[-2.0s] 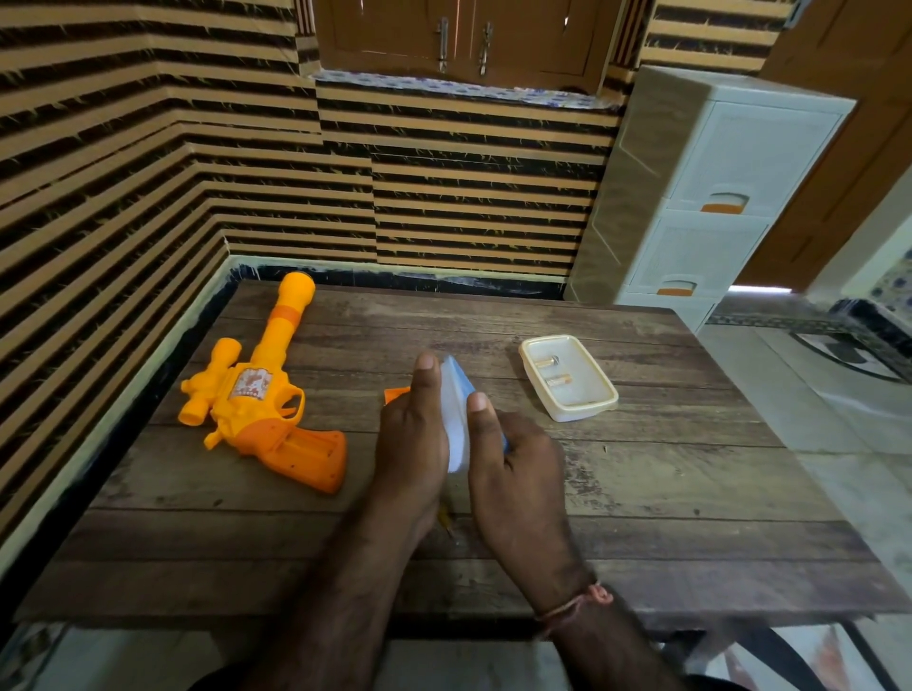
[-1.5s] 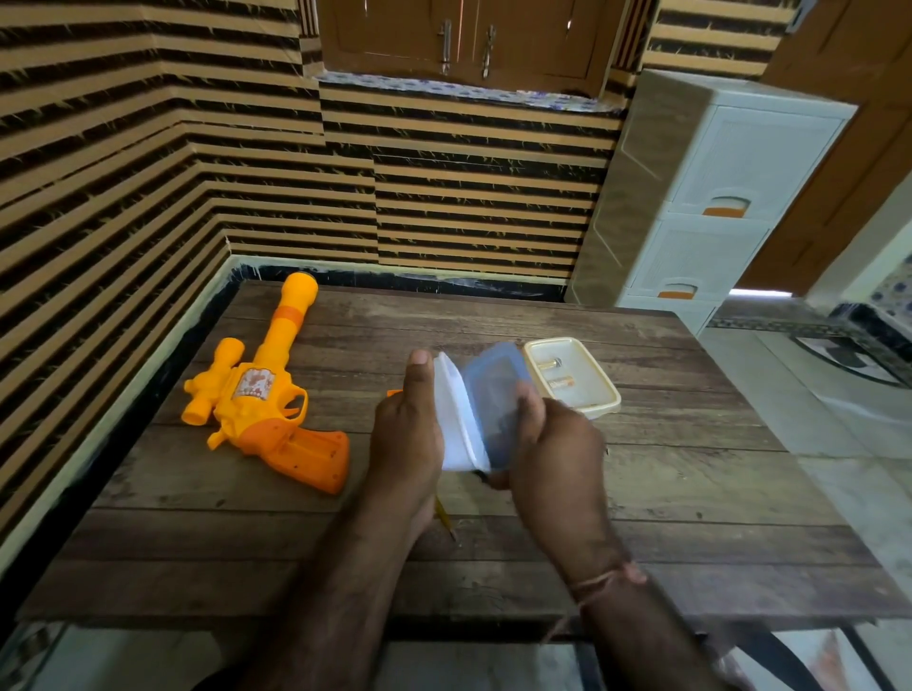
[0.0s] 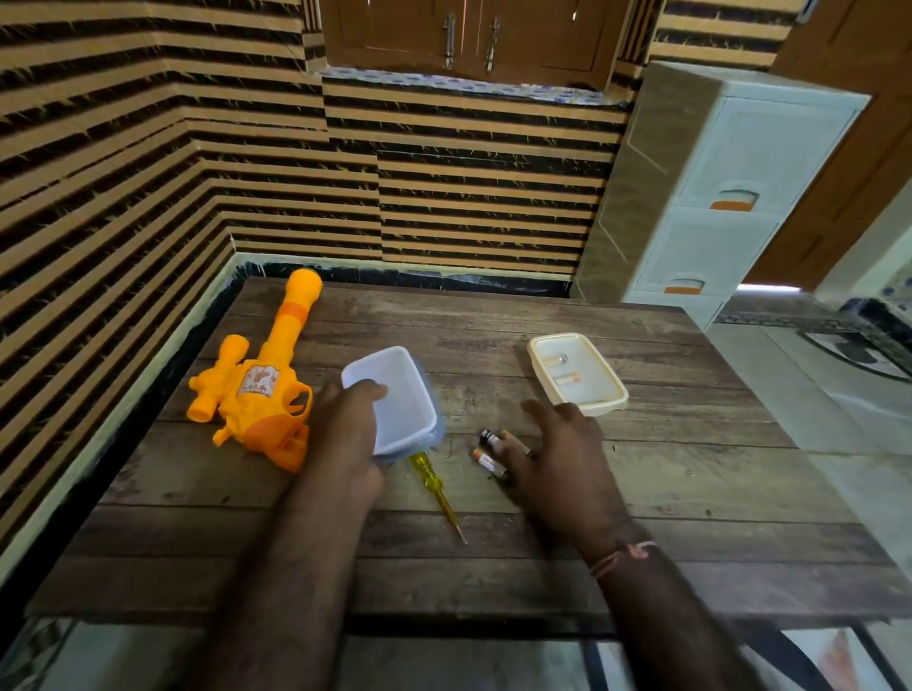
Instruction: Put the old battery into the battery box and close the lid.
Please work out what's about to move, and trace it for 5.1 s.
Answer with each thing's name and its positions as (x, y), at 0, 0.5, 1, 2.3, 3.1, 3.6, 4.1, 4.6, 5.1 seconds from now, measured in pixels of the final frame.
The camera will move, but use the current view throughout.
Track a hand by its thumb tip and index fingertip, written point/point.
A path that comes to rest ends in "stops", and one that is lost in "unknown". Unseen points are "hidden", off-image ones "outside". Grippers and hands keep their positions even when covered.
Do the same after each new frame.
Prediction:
small white plastic box: (390, 402) (418, 413) (428, 414) (454, 411) (507, 421) (499, 425) (491, 420) (471, 411) (469, 414)
blue plastic lid: (423, 439) (437, 456) (446, 457) (454, 458) (471, 430) (436, 413) (470, 415) stops
three old AA batteries: (494, 453) (498, 453) (502, 454) (450, 415) (500, 430) (492, 431) (486, 426) (476, 421) (472, 421)
left hand: (387, 384)/(377, 367) (392, 380)/(397, 377) (389, 374)/(403, 368) (408, 382)/(446, 384) (447, 397)/(447, 374) (428, 391)/(408, 358) (463, 419)/(452, 359) (475, 395)/(464, 361) (443, 377)/(456, 382)
right hand: (501, 441)/(521, 405) (468, 457)/(485, 447) (488, 435)/(504, 434) (492, 364)/(491, 376) (527, 416)/(539, 433) (521, 417)/(531, 434) (508, 419)/(514, 427) (505, 420)/(489, 421) (495, 408)/(488, 426)

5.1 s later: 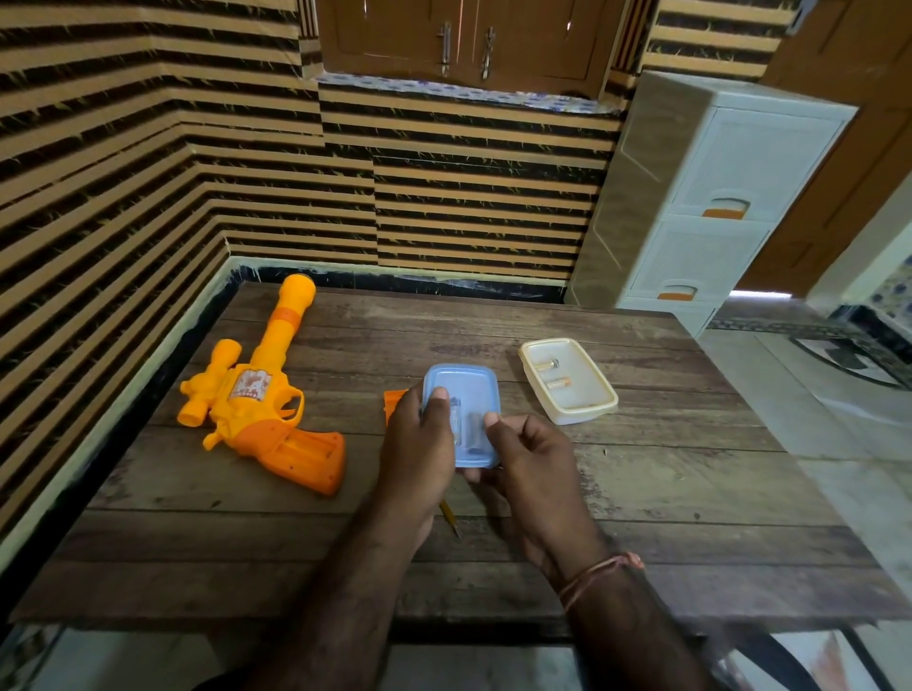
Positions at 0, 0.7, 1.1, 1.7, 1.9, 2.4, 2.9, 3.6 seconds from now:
small white plastic box: (462, 420) (480, 439) (483, 446) (478, 437) (490, 426) (511, 421) (499, 425) (499, 425)
blue plastic lid: (462, 415) (480, 433) (483, 440) (478, 432) (490, 421) (511, 413) (499, 419) (499, 419)
three old AA batteries: (465, 427) (483, 450) (482, 458) (474, 451) (485, 437) (507, 428) (493, 431) (493, 432)
left hand: (436, 384)/(449, 389) (450, 388)/(469, 420) (450, 374)/(478, 422) (443, 377)/(468, 418) (439, 376)/(468, 403) (401, 373)/(422, 390) (407, 373)/(425, 390) (410, 373)/(429, 391)
right hand: (487, 415)/(480, 433) (516, 399)/(486, 427) (515, 389)/(475, 420) (489, 405)/(467, 437) (496, 410)/(486, 426) (517, 397)/(527, 419) (508, 402)/(532, 420) (511, 410)/(539, 430)

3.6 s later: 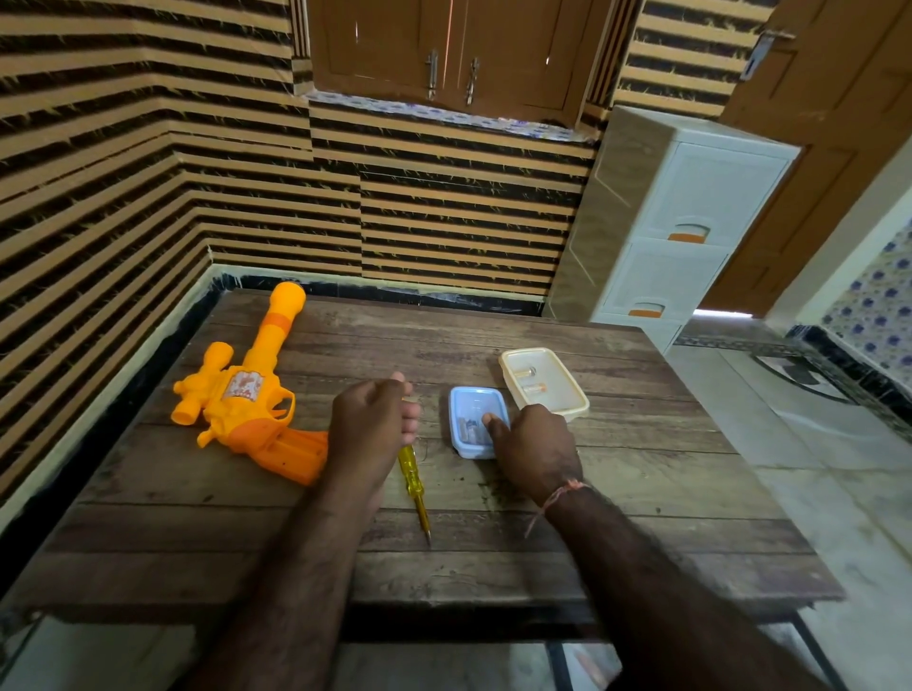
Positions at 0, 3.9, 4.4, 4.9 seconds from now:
small white plastic box: (479, 426) (499, 404) stops
blue plastic lid: (479, 420) (499, 401) stops
large white plastic box: (543, 388) (457, 437) (426, 419) (427, 417)
translucent yellow lid: (544, 382) (572, 337) (573, 377) (528, 381)
three new AA batteries: (532, 382) (448, 427) (423, 410) (425, 404)
left hand: (398, 374)/(415, 390) (438, 377)/(482, 390) (398, 371)/(442, 377) (395, 367)/(442, 371)
right hand: (490, 411)/(515, 430) (588, 318)/(570, 344) (575, 399)/(583, 382) (568, 393)/(591, 381)

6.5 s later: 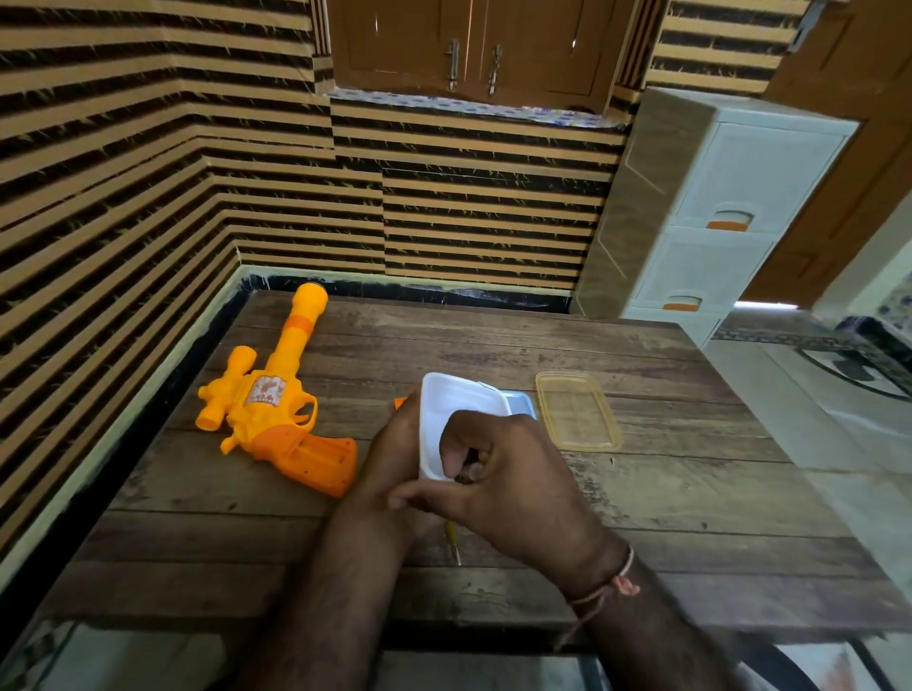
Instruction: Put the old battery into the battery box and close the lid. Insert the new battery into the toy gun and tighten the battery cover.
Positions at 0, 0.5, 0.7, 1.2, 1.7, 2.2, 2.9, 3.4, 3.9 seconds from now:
large white plastic box: hidden (425, 411) (421, 407) (425, 404) (467, 402) (635, 374) (666, 406) stops
orange and yellow toy gun: (272, 398) (272, 398) (272, 398) (272, 398) (272, 398) (272, 398) (272, 398) (281, 406) (350, 384)
right hand: (384, 499)/(463, 476) (470, 431)/(477, 426) (581, 400)/(592, 420) (585, 402)/(608, 427) (536, 401)/(511, 433) (670, 395)/(660, 411) (369, 466)/(397, 410) (332, 498)/(354, 461) (390, 503)/(401, 461)

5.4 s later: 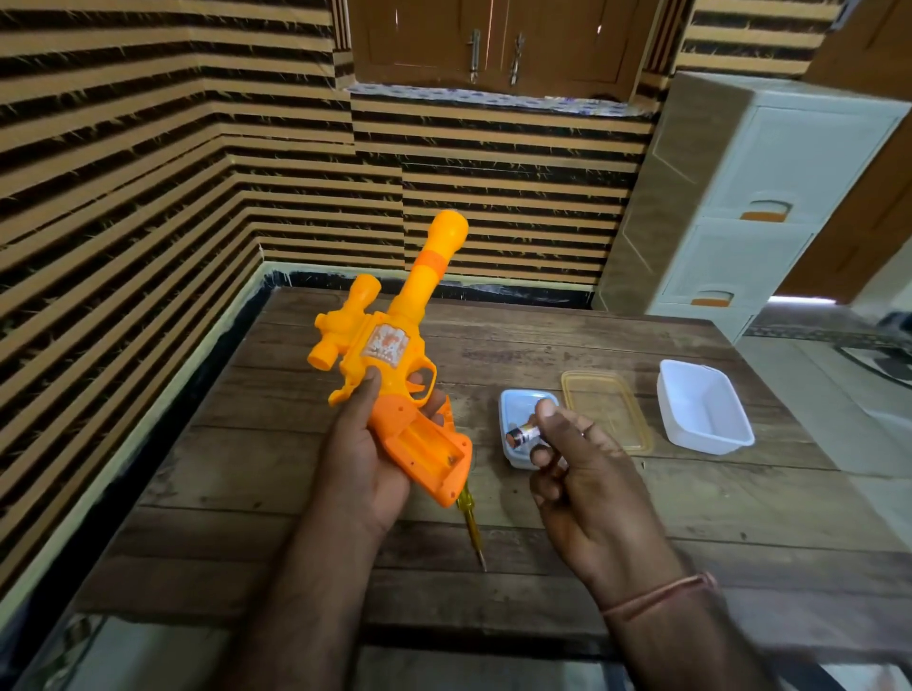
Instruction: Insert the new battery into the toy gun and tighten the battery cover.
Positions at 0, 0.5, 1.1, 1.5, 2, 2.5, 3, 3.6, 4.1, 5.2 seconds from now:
three new AA batteries: (524, 433) (506, 440) (485, 454) (461, 461) (468, 475) (440, 459) (436, 457) (440, 459) (441, 466) (450, 461)
orange and yellow toy gun: (389, 356) (441, 370) (446, 374) (435, 373) (445, 380) (414, 365) (407, 367) (403, 365) (421, 371) (423, 376)
left hand: (382, 372)/(403, 361) (437, 376)/(459, 370) (442, 377)/(463, 380) (430, 381)/(456, 380) (438, 382)/(460, 385) (400, 373)/(429, 370) (393, 373)/(419, 374) (389, 372)/(423, 371) (407, 375)/(442, 380) (410, 379)/(441, 385)
right hand: (538, 406)/(546, 415) (466, 441)/(480, 430) (449, 461)/(462, 446) (448, 462)/(444, 439) (449, 474)/(448, 461) (536, 415)/(525, 404) (516, 416)/(519, 416) (451, 481)/(432, 458) (454, 485)/(450, 489) (503, 428)/(509, 393)

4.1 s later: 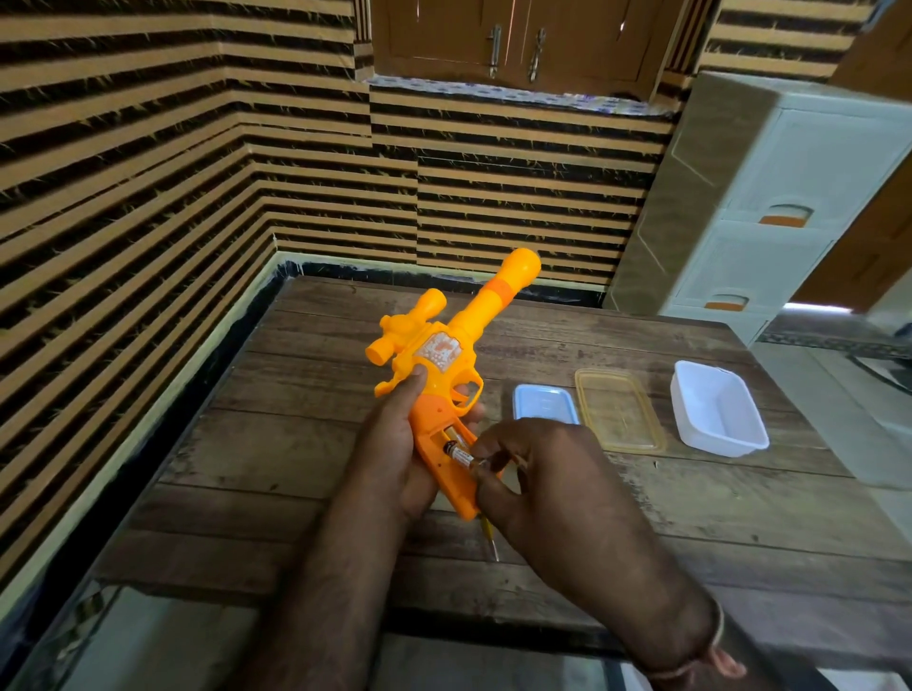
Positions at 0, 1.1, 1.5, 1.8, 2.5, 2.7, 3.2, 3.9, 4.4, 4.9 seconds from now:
three new AA batteries: (460, 454) (465, 451) (456, 442) (444, 448) (453, 453) (458, 455) (427, 437) (390, 426) (388, 422) hidden
orange and yellow toy gun: (439, 362) (441, 367) (429, 365) (429, 362) (440, 362) (450, 362) (404, 349) (354, 339) (345, 337) (398, 349)
orange battery cover: (459, 413) (459, 413) (459, 413) (459, 413) (459, 413) (459, 413) (459, 413) (459, 413) (431, 372) (427, 434)
left hand: (425, 365)/(459, 372) (429, 369)/(458, 376) (413, 366)/(454, 379) (411, 363)/(451, 377) (426, 366)/(465, 378) (433, 366)/(476, 381) (388, 352)/(424, 359) (341, 344)/(366, 344) (332, 346)/(363, 344) (406, 351)/(418, 350)
right hand: (473, 474)/(468, 477) (522, 420)/(527, 386) (457, 445)/(470, 443) (440, 480)/(450, 465) (454, 479)/(473, 432) (461, 482)/(469, 441) (504, 424)/(504, 424) (442, 399)/(454, 395) (459, 383)/(450, 368) (459, 442)/(437, 416)

